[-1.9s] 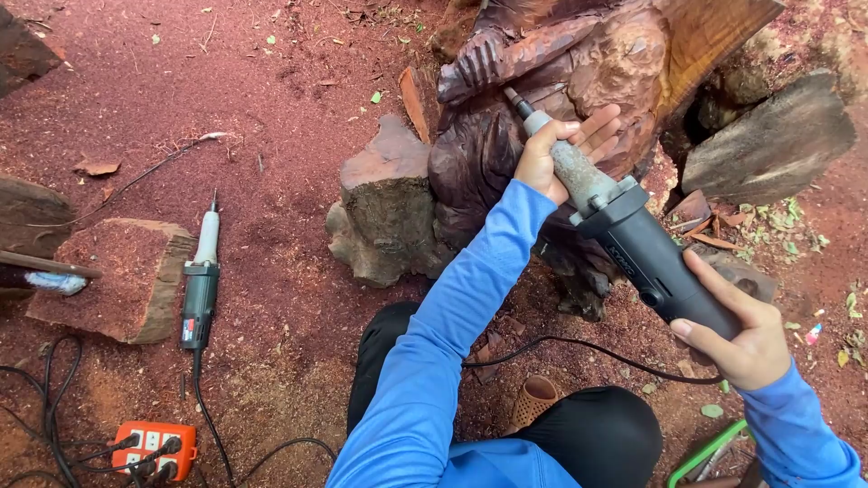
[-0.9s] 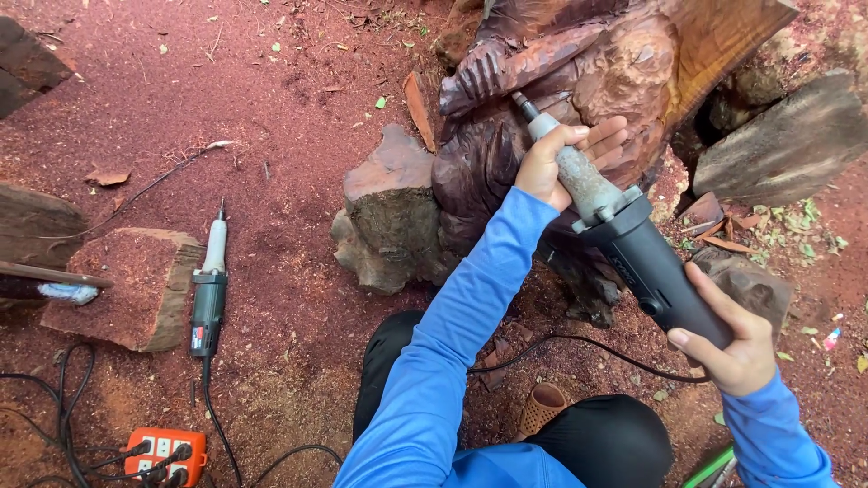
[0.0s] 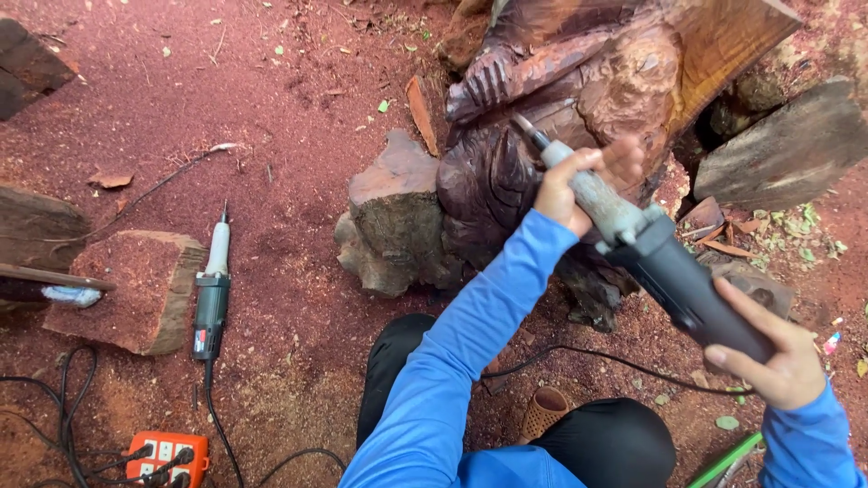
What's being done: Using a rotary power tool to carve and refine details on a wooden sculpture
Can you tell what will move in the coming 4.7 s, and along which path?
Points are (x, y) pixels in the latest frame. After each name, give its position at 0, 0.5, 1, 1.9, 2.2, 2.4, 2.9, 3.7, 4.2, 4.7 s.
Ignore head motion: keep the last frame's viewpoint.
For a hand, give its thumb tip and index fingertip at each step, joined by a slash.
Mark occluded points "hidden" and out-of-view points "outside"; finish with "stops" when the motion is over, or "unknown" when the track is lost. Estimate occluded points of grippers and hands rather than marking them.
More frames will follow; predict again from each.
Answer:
large black and silver die grinder: (655, 255) (655, 295) (652, 289) (676, 245) (662, 245) (661, 245) (663, 253) (671, 265) (641, 322) (613, 259)
left hand: (601, 156)/(607, 160) (649, 200)/(656, 194) (644, 191)/(646, 184) (587, 136)/(584, 147) (578, 138)/(574, 151) (580, 139)/(576, 151) (586, 143)/(580, 151) (610, 150)/(598, 155) (637, 200)/(644, 193) (572, 153)/(562, 162)

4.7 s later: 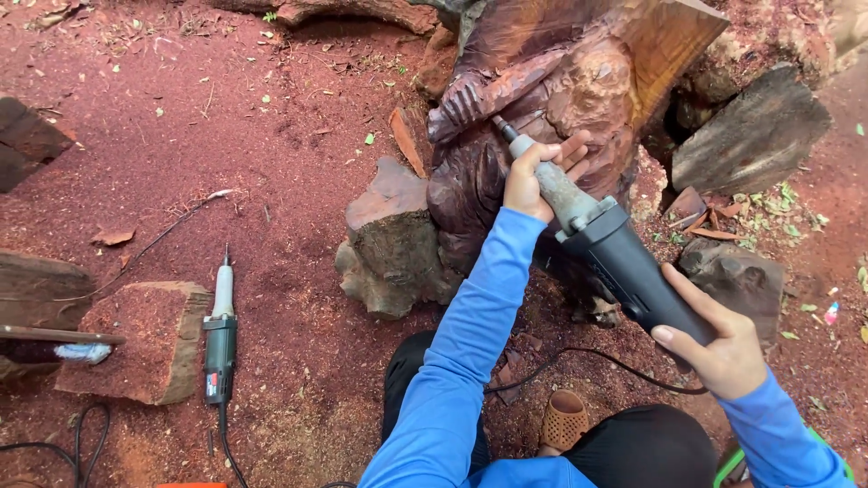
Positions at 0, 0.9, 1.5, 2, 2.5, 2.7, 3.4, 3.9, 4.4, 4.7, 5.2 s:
large black and silver die grinder: (609, 244) (608, 249) (616, 252) (621, 252) (627, 252) (616, 243) (615, 243) (630, 244) (675, 320) (713, 340) (615, 257)
left hand: (556, 151)/(548, 161) (560, 154)/(543, 163) (564, 157)/(558, 165) (566, 159)/(555, 176) (574, 160)/(578, 169) (563, 150)/(556, 160) (563, 150)/(552, 160) (572, 152)/(560, 163) (677, 228)/(693, 225) (682, 230)/(679, 250) (562, 157)/(583, 153)
right hand: (657, 332)/(667, 271) (651, 339)/(665, 279) (661, 342)/(674, 279) (669, 340)/(682, 278) (676, 349)/(691, 285) (663, 336)/(679, 274) (664, 335)/(679, 273) (683, 338)/(695, 271) (710, 413)/(740, 363) (764, 439)/(780, 374) (659, 349)/(672, 292)

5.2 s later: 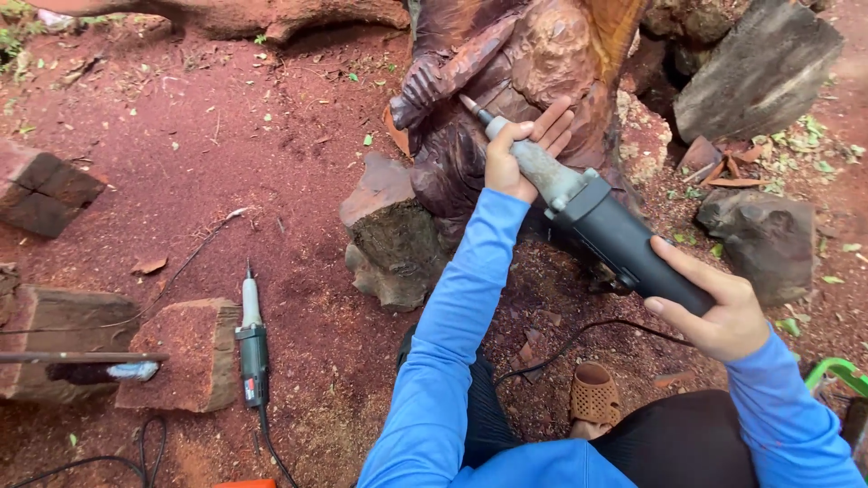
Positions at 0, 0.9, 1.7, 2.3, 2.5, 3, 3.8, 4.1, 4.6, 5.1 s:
large black and silver die grinder: (597, 218) (587, 200) (597, 185) (602, 182) (604, 182) (615, 180) (648, 165) (667, 156) (648, 131) (668, 127)
left hand: (532, 125)/(552, 117) (527, 115)/(523, 125) (535, 111)/(534, 117) (537, 113)/(536, 120) (539, 113)/(537, 120) (543, 109)/(539, 118) (555, 96)/(548, 107) (567, 95)/(564, 101) (542, 81)/(545, 94) (551, 80)/(552, 94)
right hand: (652, 305)/(660, 245) (639, 287)/(649, 229) (662, 266)/(663, 210) (670, 263)/(669, 207) (674, 265)/(673, 207) (691, 260)/(688, 199) (748, 235)/(731, 163) (784, 232)/(761, 148) (770, 200)/(737, 115) (794, 193)/(757, 105)

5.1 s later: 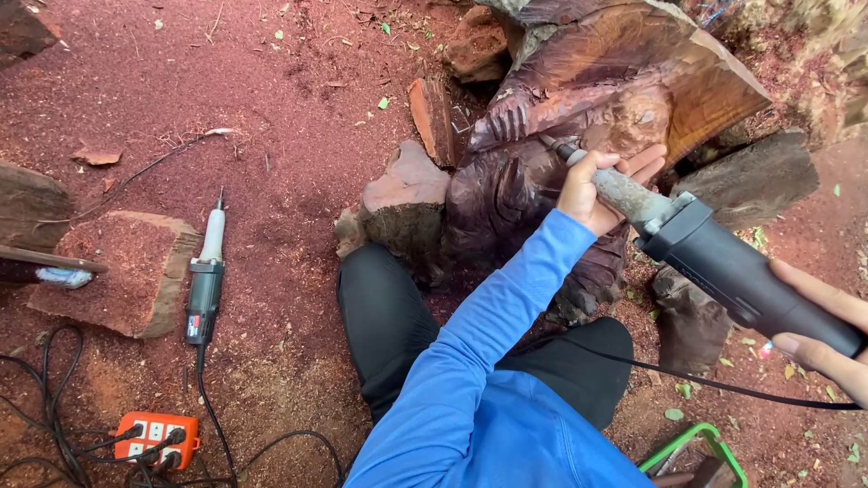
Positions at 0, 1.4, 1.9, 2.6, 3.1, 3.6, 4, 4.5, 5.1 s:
large black and silver die grinder: (703, 248) (713, 237) (722, 234) (701, 251) (691, 248) (695, 246) (700, 247) (685, 249) (684, 246)
left hand: (618, 159)/(615, 173) (623, 153)/(621, 165) (633, 149)/(636, 164) (622, 158)/(617, 173) (611, 156)/(610, 173) (614, 160)/(614, 175) (619, 160)/(617, 174) (606, 163)/(605, 175) (604, 162)/(604, 176)
right hand: (778, 342)/(777, 262) (803, 330)/(800, 251) unknown

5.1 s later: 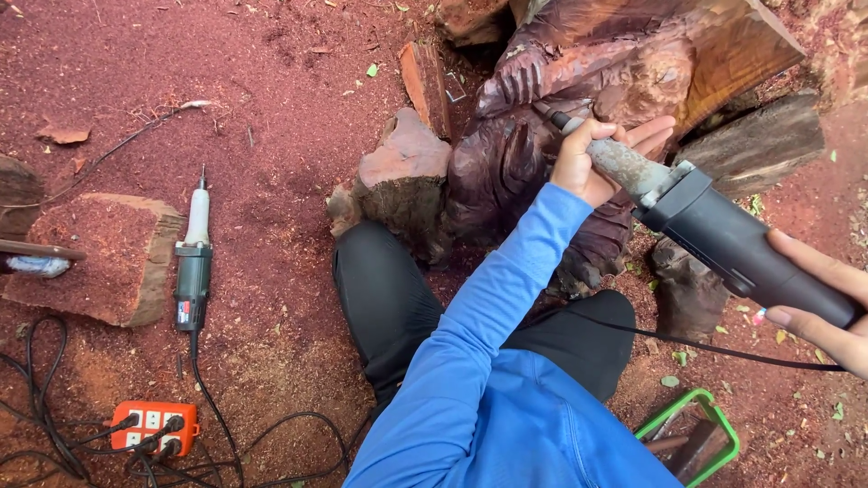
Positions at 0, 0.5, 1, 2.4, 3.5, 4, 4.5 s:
large black and silver die grinder: (698, 216) (716, 216) (703, 209) (694, 207) (703, 207) (706, 208) (664, 246)
left hand: (614, 128)/(615, 144) (627, 128)/(626, 143) (614, 125)/(615, 139) (593, 128)/(594, 142) (605, 122)/(606, 136) (610, 119)/(611, 134) (624, 146)/(623, 150)
right hand: (771, 317)/(773, 236) (792, 318)/(793, 236) (777, 310)/(777, 230) (769, 305)/(762, 220) (780, 304)/(778, 224) (780, 300)/(779, 226) (709, 342)/(730, 282)

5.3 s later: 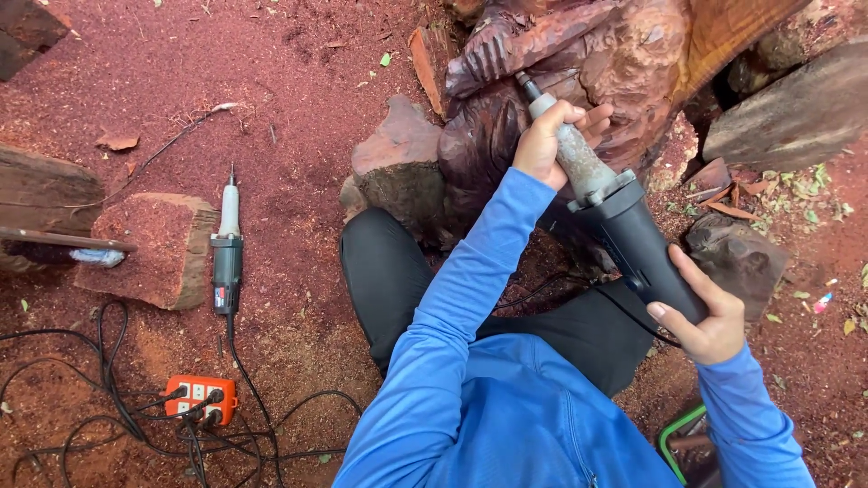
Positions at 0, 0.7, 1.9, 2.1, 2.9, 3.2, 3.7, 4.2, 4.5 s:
large black and silver die grinder: (620, 220) (627, 219) (641, 221) (644, 220) (665, 200) (666, 199) (671, 201) (639, 296) (627, 256)
left hand: (582, 114)/(567, 123) (580, 120)/(572, 127) (584, 123)/(574, 132) (584, 123)/(575, 131) (597, 101)/(595, 112) (594, 109)/(593, 118) (594, 109)/(595, 119) (657, 195)/(660, 200) (597, 150)/(618, 134)
right hand: (654, 307)/(676, 254) (666, 308)/(685, 254) (689, 317)/(707, 254) (693, 318)/(709, 253) (729, 297)/(744, 226) (734, 295)/(744, 224) (741, 299)/(751, 222) (657, 396)/(690, 336) (664, 373)/(690, 307)

